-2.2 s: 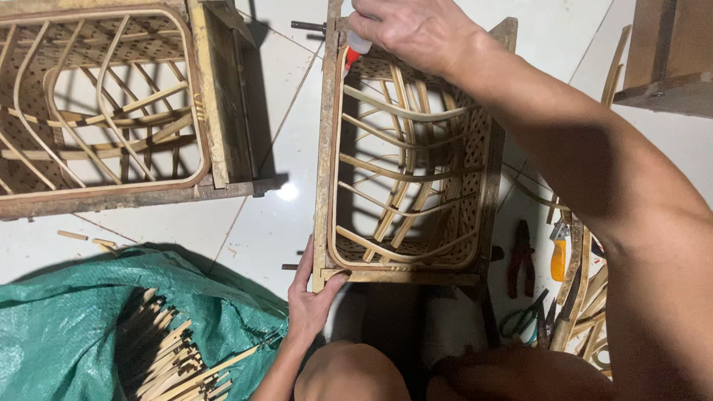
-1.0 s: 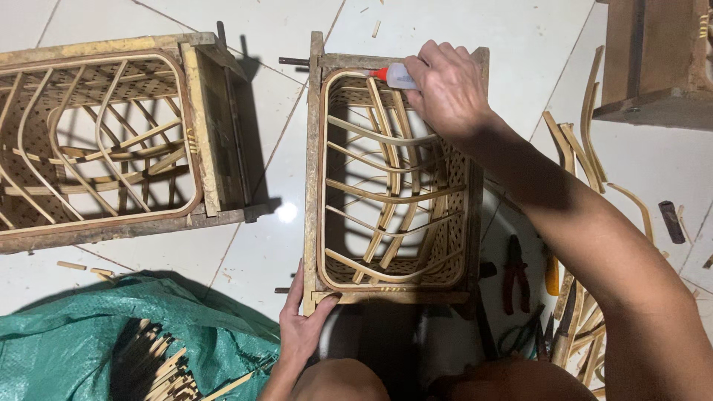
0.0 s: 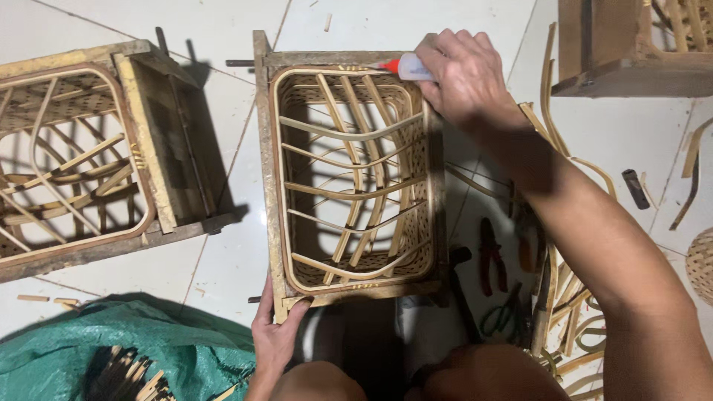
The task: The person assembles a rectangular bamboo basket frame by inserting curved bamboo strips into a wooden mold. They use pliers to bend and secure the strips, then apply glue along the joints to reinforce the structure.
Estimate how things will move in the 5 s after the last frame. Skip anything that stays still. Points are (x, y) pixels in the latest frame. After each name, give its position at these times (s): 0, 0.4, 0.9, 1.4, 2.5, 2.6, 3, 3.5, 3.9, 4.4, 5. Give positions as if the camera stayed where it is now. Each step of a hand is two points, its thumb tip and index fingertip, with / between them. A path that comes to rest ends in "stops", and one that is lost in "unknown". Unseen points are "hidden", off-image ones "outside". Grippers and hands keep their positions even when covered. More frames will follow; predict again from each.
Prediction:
small glue bottle with red nozzle: (411, 67) (410, 71) (444, 68) (452, 146) (447, 189) (446, 190) (449, 194) (446, 164) (446, 244) (445, 242) (447, 286)
right hand: (421, 78)/(419, 53) (428, 83)/(424, 58) (457, 81)/(459, 54) (456, 151)/(451, 153) (453, 192)/(443, 200) (453, 192)/(442, 199) (453, 198)/(445, 201) (454, 164)/(443, 175) (452, 249)/(443, 251) (449, 246)/(442, 254) (451, 288)/(444, 298)

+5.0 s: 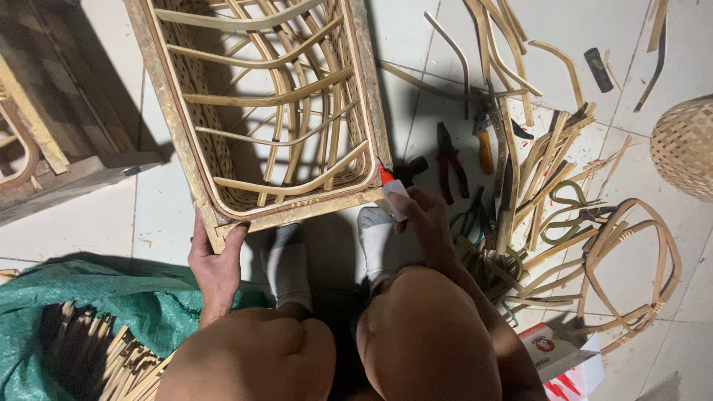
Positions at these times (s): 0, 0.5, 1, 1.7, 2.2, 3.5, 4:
small glue bottle with red nozzle: (394, 195) (399, 219) (405, 193) (387, 198) (359, 206) (296, 213) (288, 213)
right hand: (397, 196)/(394, 209) (403, 221)/(399, 228) (411, 207)/(411, 177) (396, 211)/(393, 185) (369, 223)/(364, 196) (309, 222)/(295, 200) (301, 222)/(289, 203)

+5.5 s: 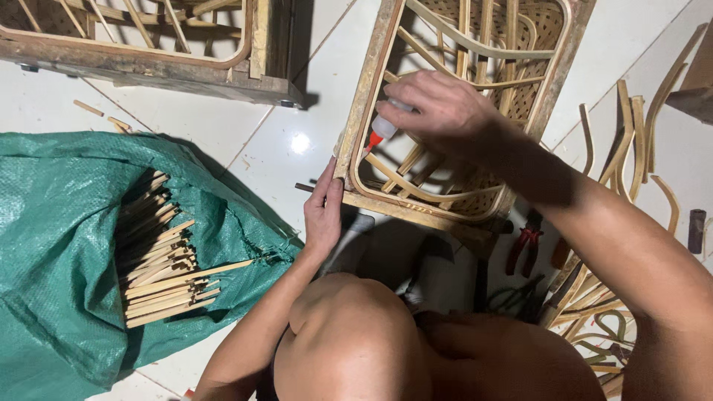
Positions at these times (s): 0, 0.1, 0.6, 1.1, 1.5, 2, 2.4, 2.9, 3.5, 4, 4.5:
small glue bottle with red nozzle: (385, 125) (382, 126) (409, 75) (406, 55) outside outside outside (657, 216) (665, 224) stops
wooden mold with bamboo basket: (466, 98) (465, 98) (461, 97) (462, 91) (460, 80) (461, 75) (457, 90) (498, 112) (498, 112) (466, 103) (443, 132)
yellowish wooden mold with bamboo basket: (145, 36) (145, 36) (145, 36) (145, 36) (145, 36) (145, 36) (145, 36) (145, 36) (145, 36) outside outside
left hand: (336, 181)/(332, 159) (336, 180)/(332, 159) (337, 182)/(333, 160) (336, 179)/(333, 159) (335, 178)/(332, 157) (335, 176)/(332, 153) (324, 189)/(321, 170) (269, 165)/(266, 152) (159, 96)/(143, 100) outside/(68, 39) outside
right hand: (396, 111)/(384, 105) (393, 114)/(382, 109) (419, 75)/(410, 56) (435, 37)/(412, 25) outside outside outside (645, 208)/(653, 217) (659, 244)/(670, 243) (467, 265)/(488, 228) (451, 281)/(470, 250)

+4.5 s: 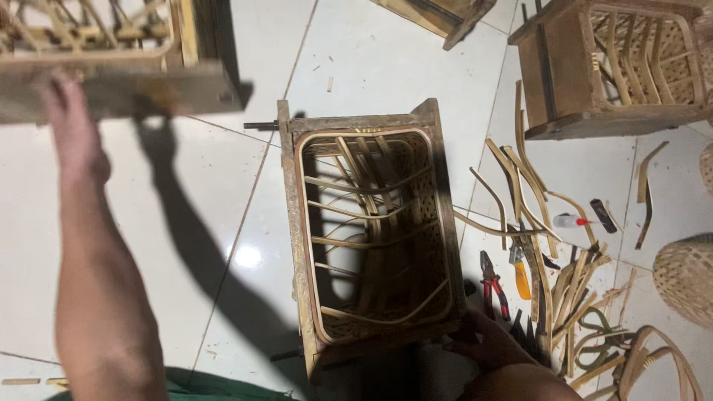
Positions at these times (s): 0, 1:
wooden mold with bamboo basket: (373, 234) (321, 179)
yellowish wooden mold with bamboo basket: (95, 33) outside
left hand: (70, 89)/(43, 91) (187, 279)/(166, 266)
right hand: (449, 349)/(450, 308) (388, 261)/(375, 235)

